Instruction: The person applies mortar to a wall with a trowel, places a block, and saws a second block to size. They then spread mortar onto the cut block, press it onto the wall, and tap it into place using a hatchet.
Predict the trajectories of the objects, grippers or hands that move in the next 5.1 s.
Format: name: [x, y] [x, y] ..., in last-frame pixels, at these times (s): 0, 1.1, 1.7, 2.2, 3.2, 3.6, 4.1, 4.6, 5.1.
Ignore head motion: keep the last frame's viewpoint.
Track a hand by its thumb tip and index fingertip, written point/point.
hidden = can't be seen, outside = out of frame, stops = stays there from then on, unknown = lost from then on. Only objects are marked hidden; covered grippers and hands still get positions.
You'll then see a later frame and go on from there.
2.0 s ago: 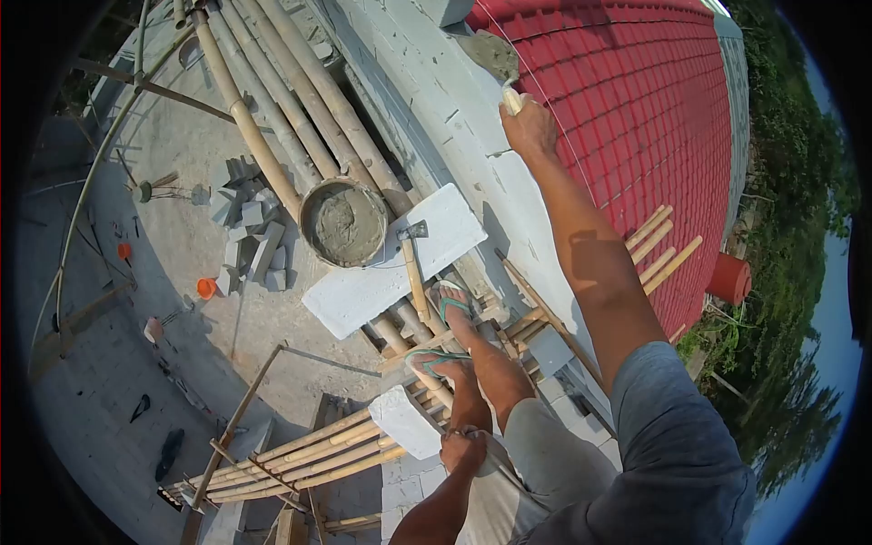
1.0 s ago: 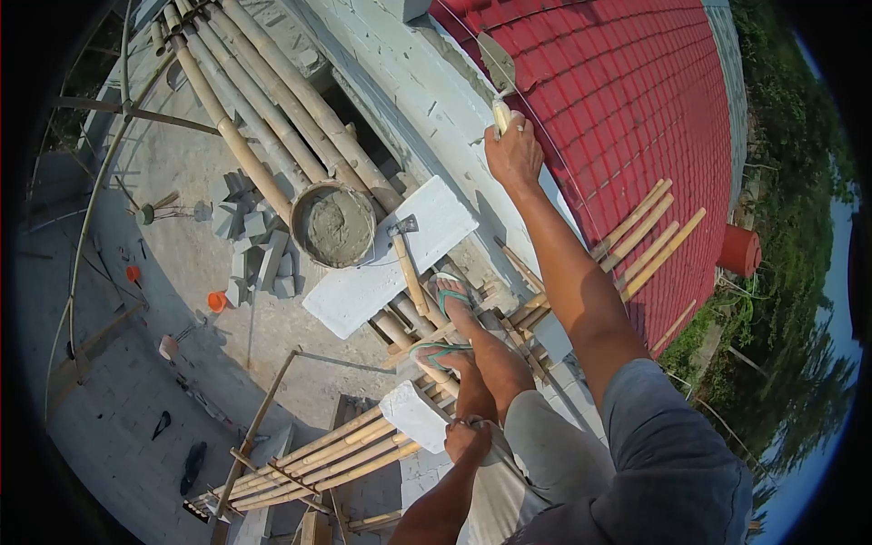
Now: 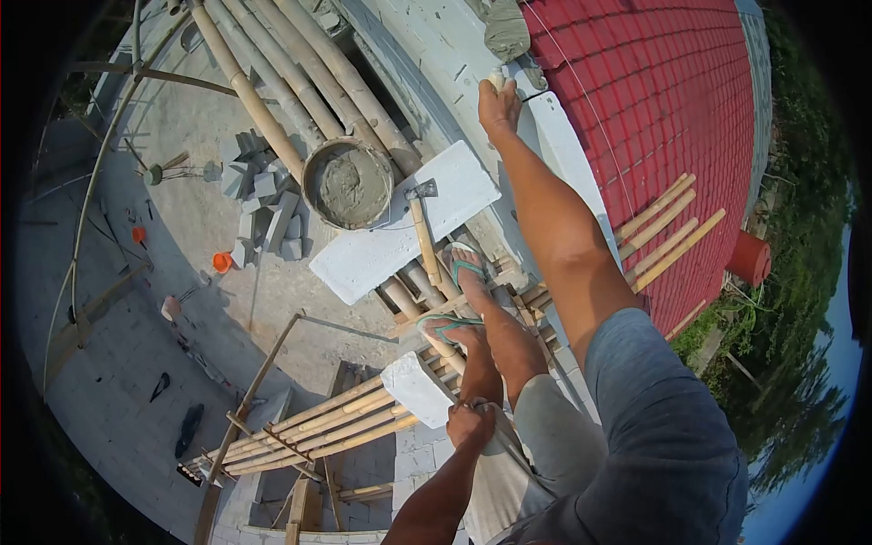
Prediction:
wooden-handled trowel: [503, 54] [354, 195] [372, 181] [571, 130] [572, 176] [613, 199] [503, 225] [364, 179] [369, 207]
left hand: [489, 404]/[480, 400] [497, 410]/[490, 404] [496, 409]/[490, 402] [491, 406]/[478, 400] [488, 407]/[483, 402] [490, 407]/[485, 402] [492, 406]/[486, 400] [501, 408]/[496, 401] [503, 411]/[497, 404]
right hand: [487, 79]/[503, 79] [342, 213]/[354, 217] [380, 222]/[391, 227] [568, 162]/[587, 166] [573, 195]/[582, 186] [595, 222]/[592, 219] [501, 240]/[499, 256] [365, 195]/[378, 181] [366, 222]/[378, 224]

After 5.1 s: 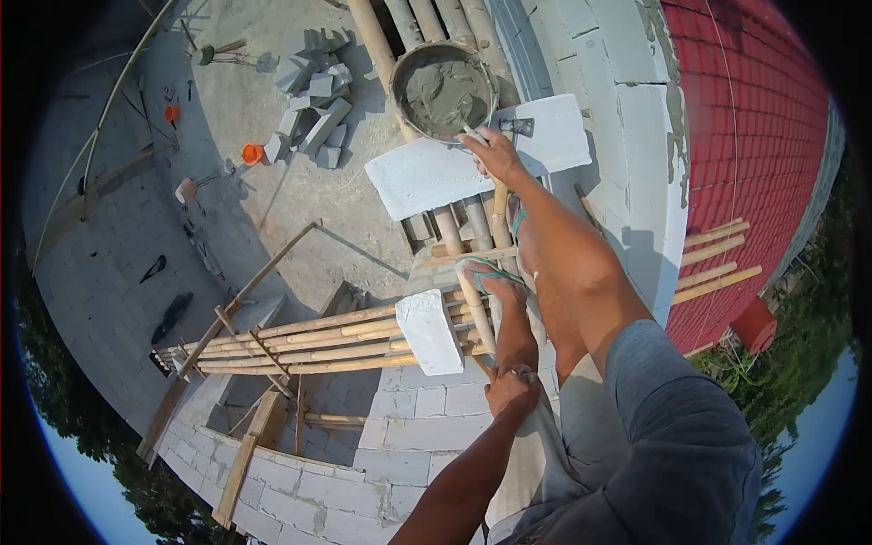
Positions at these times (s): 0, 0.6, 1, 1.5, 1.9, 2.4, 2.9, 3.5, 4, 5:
wooden-handled trowel: [467, 120] [689, 228] [678, 253] [680, 263] [524, 140] [452, 118] [548, 51] outside outside [454, 116]
wooden-handled hatchet: [501, 188] [501, 188] [501, 188] [501, 188] [501, 188] [501, 188] [501, 188] [501, 188] [501, 188] [504, 165]
left hand: [533, 378]/[527, 369] [523, 371]/[515, 364] [522, 368]/[515, 360] [521, 366]/[512, 359] [527, 370]/[524, 364] [530, 372]/[525, 364] [525, 367]/[519, 362] [518, 359]/[511, 354] [527, 361]/[514, 358] [483, 310]/[481, 311]
right hand: [461, 133]/[469, 141] [679, 251]/[691, 246] [665, 268]/[678, 266] [666, 273]/[680, 269] [534, 179]/[546, 161] [452, 134]/[466, 140] [543, 81]/[539, 91] outside outside [493, 188]/[531, 180]

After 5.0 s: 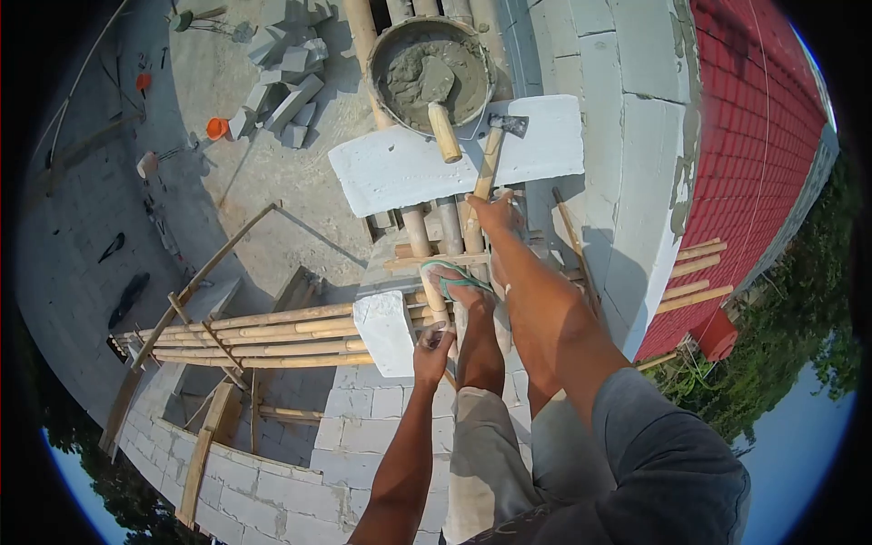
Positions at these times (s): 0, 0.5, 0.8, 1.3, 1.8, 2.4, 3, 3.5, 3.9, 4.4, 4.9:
long white concrete block: [456, 155] [456, 155] [457, 156] [458, 160] [472, 181] [469, 189] [468, 188] [540, 325] [650, 251] [772, 174] [711, 97]
wooden-handled hatchet: [488, 166] [546, 119] [490, 34] stops
left hand: [450, 326]/[447, 324] [362, 181]/[338, 203] [363, 177]/[350, 187] [346, 178]/[352, 191] [362, 211]/[373, 218] [345, 210]/[354, 224] [348, 207]/[349, 218] [331, 300]/[340, 284] [625, 237]/[636, 234] [453, 242]/[455, 247] [385, 396]/[391, 398]
right hand: [471, 190]/[514, 184] [550, 150]/[561, 138] [503, 49]/[507, 33] [565, 91]/[592, 94] [576, 112]/[578, 130] [474, 221]/[462, 177] [483, 192]/[465, 177] [574, 361]/[585, 316] [698, 422]/[747, 381] [815, 263]/[833, 252] [758, 167]/[779, 160]

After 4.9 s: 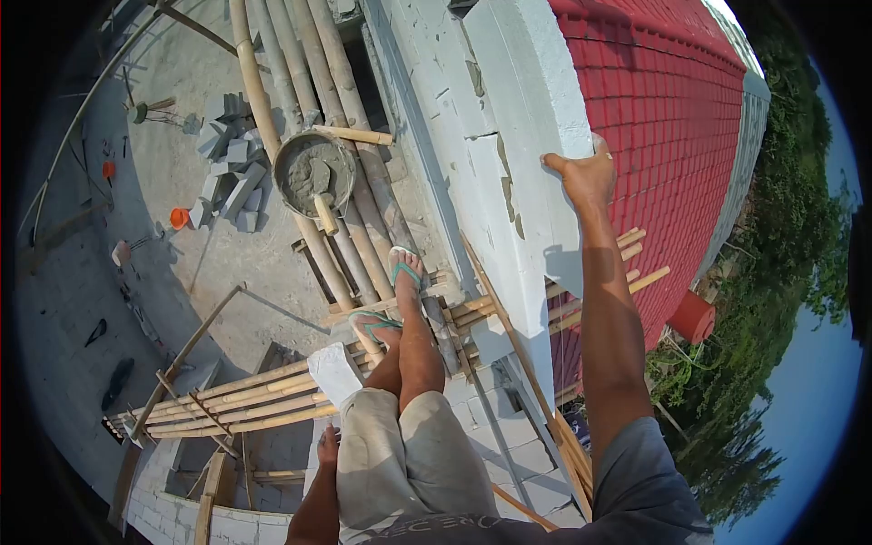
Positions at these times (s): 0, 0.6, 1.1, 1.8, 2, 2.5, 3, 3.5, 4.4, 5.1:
long white concrete block: [538, 109] [514, 101] [512, 81] [538, 177] [533, 184] [534, 165] [528, 157] [521, 137] [519, 121] [521, 122]
left hand: [329, 419]/[338, 424] [342, 424]/[352, 429] [347, 422]/[358, 430] [347, 359]/[345, 361] [434, 224]/[410, 215] [575, 138]/[538, 124] [552, 136]/[536, 132] [546, 140]/[516, 127] [554, 146]/[493, 86] [551, 144]/[496, 82]
right hand: [551, 156]/[589, 135] [526, 140]/[565, 93] [518, 127]/[557, 84] [544, 237]/[588, 206] [539, 251]/[590, 222] [544, 253]/[589, 232] stops

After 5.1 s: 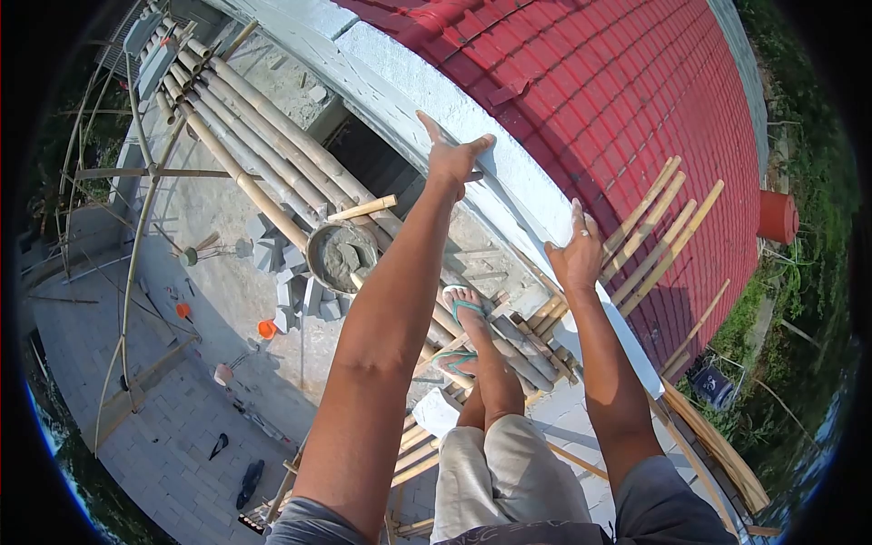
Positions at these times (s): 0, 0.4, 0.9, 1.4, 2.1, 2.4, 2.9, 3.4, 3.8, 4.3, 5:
long white concrete block: [466, 132] [467, 131] [467, 131] [467, 130] [481, 144] [475, 141] [506, 159] [506, 159] [506, 159] [506, 159] [484, 151]
wooden-handled hatchet: [358, 210] [358, 210] [358, 210] [358, 210] [358, 210] [358, 210] [358, 210] [358, 210] [360, 219] [528, 298] [606, 239]
left hand: [490, 138]/[417, 116] [491, 137]/[416, 115] [492, 136]/[414, 118] [491, 133]/[414, 118] [494, 137]/[420, 120] [493, 139]/[416, 118] [434, 237]/[370, 221] [409, 392]/[398, 390] [415, 381]/[403, 376] [420, 212]/[374, 207] [514, 139]/[437, 131]

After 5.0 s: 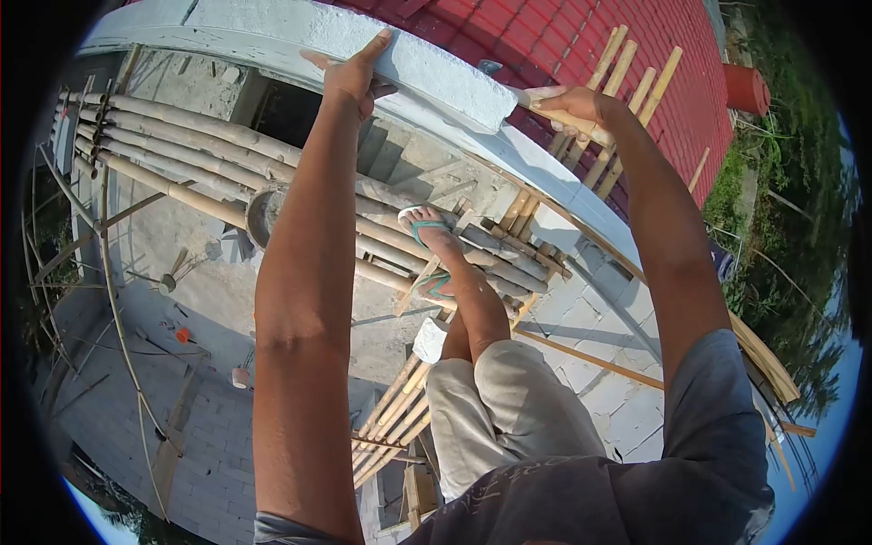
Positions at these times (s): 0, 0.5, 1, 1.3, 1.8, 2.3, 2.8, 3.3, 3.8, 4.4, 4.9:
long white concrete block: [375, 57] [371, 56] [345, 39] [345, 38] [360, 50] [359, 50] [360, 49] [351, 44] [350, 49] [330, 38] [330, 38]
wooden-handled hatchet: [545, 109] [541, 57] [509, 125] [496, 113] [498, 258] [520, 209] [501, 190] [523, 155] [489, 161] [543, 314] [541, 307]
left hand: [395, 30]/[317, 57] [398, 34]/[309, 61] [391, 37]/[304, 64] [390, 37]/[305, 64] [391, 38]/[308, 57] [389, 40]/[323, 51] [392, 40]/[304, 62] [389, 38]/[306, 62] [387, 58]/[300, 76] [368, 446]/[366, 440] [414, 466]/[409, 452]
right hand: [534, 100]/[532, 106] [555, 94]/[564, 62] [520, 180]/[531, 138] [508, 168]/[521, 124] [478, 285]/[480, 288] [498, 190]/[490, 199] [479, 195]/[476, 206] [507, 206]/[529, 183] [489, 210]/[512, 189] [553, 331]/[544, 311] [517, 279]/[540, 262]

